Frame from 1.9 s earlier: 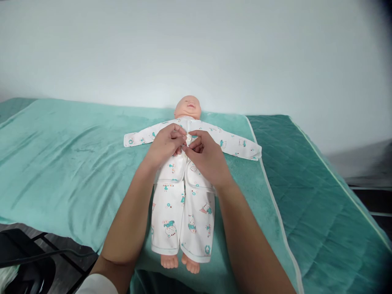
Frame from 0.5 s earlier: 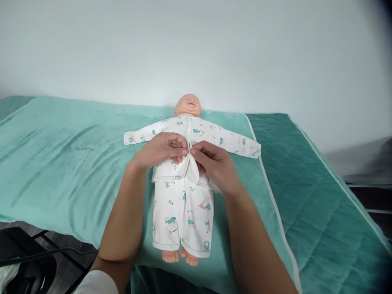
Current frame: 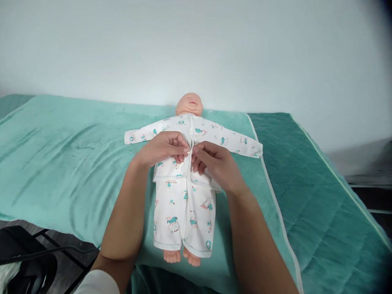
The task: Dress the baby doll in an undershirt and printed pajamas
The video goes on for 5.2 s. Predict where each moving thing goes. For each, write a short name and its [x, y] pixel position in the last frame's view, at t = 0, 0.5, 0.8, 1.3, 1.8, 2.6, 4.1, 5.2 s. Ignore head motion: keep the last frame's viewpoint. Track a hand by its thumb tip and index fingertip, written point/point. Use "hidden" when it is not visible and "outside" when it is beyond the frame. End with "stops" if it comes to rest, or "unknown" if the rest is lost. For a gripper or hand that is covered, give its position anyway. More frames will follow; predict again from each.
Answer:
left hand: [193, 151]/[187, 152] [194, 154]/[188, 154] [185, 154]/[189, 155] [183, 157]/[188, 150] [188, 155]/[188, 154] [155, 132]/[158, 126] [159, 230]/[161, 225] [171, 249]/[174, 244]
right hand: [192, 148]/[193, 159] [194, 144]/[196, 152] [194, 146]/[195, 154] [188, 152]/[195, 152] [191, 149]/[195, 150] [214, 138]/[210, 129] [204, 254]/[205, 247] [231, 229]/[231, 229]

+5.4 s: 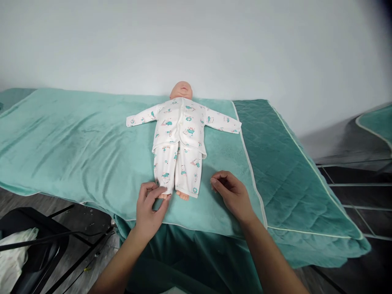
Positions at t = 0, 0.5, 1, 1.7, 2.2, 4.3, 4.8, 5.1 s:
left hand: [166, 195]/[167, 189] [168, 194]/[171, 183] [165, 199]/[171, 188] [182, 145]/[180, 133] [171, 140]/[174, 134] unknown
right hand: [211, 178]/[212, 182] [210, 181]/[210, 184] [208, 181]/[207, 185] [207, 181]/[206, 185] [207, 182]/[206, 185] [204, 183]/[204, 184] [203, 185]/[203, 184] [184, 193]/[181, 185]

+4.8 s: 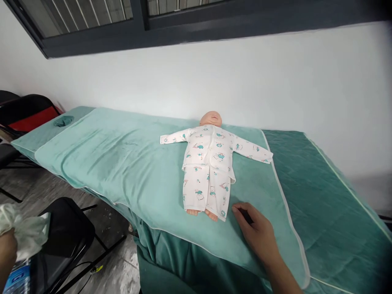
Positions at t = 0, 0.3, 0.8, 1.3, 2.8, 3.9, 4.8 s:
bundle of cream baby clothes: hidden hidden [249, 186] [324, 179] [303, 188] stops
right hand: [233, 208]/[232, 209] [219, 210]/[215, 203] [227, 191]/[240, 158] [314, 172]/[336, 153] [221, 125]/[216, 124] [222, 130]/[217, 127] [217, 132]/[211, 129]

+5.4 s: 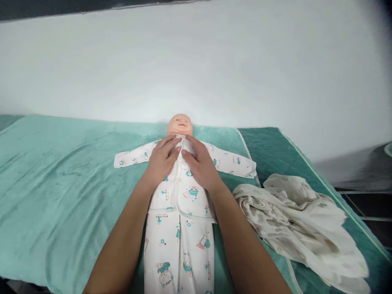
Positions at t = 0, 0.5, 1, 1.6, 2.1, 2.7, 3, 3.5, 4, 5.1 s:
left hand: [179, 148]/[184, 139] [178, 149]/[185, 147] [178, 150]/[182, 143] [175, 161]/[179, 157] [178, 162]/[182, 157] [179, 161]/[183, 157] [179, 161]/[184, 157] [181, 164]/[189, 161] [183, 167]/[185, 161] [183, 187]/[182, 182]
right hand: [184, 151]/[184, 136] [183, 150]/[176, 138] [184, 149]/[184, 144] [190, 160]/[185, 159] [191, 165]/[184, 162] [190, 166]/[182, 161] [190, 166]/[181, 163] [191, 166]/[188, 163] [190, 167]/[184, 160] [192, 167]/[191, 165]

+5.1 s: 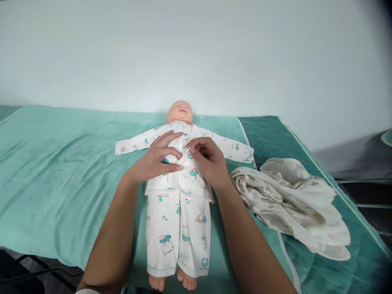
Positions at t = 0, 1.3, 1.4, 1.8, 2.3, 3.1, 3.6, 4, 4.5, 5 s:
white printed pajama top: [181, 157] [181, 158] [181, 158] [181, 158] [181, 159] [181, 159] [182, 158] [182, 158] [189, 159] [176, 157]
left hand: [183, 168]/[182, 164] [181, 166]/[178, 166] [182, 166]/[179, 166] [187, 166]/[181, 164] [183, 164]/[183, 163] [180, 164]/[179, 163] [181, 164]/[181, 164] [182, 162]/[181, 163] [188, 164]/[185, 157] [174, 151]/[174, 145]
right hand: [192, 149]/[191, 147] [184, 163]/[183, 160] [185, 164]/[183, 160] [186, 163]/[186, 161] [185, 161]/[186, 159] [184, 164]/[183, 159] [186, 164]/[184, 156] [186, 163]/[184, 156] [210, 140]/[210, 147] [198, 143]/[205, 140]

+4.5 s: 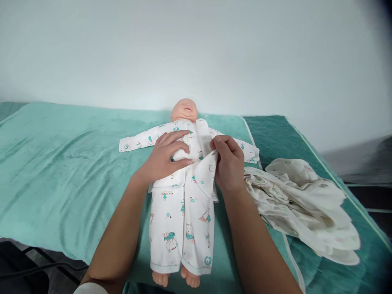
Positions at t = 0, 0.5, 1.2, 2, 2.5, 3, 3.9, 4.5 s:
white printed pajama top: [193, 157] [180, 155] [182, 152] [185, 152] [186, 151] [183, 150] [183, 154] [157, 159]
left hand: [192, 161]/[189, 155] [178, 149]/[178, 142] [130, 143]/[131, 130] [155, 137]/[160, 126] [157, 139]/[160, 126] [158, 137]/[160, 127] [145, 133]/[147, 130] [140, 137]/[142, 133]
right hand: [215, 138]/[215, 146] [202, 141]/[210, 138] [224, 143]/[227, 136] [219, 131]/[214, 126] unknown

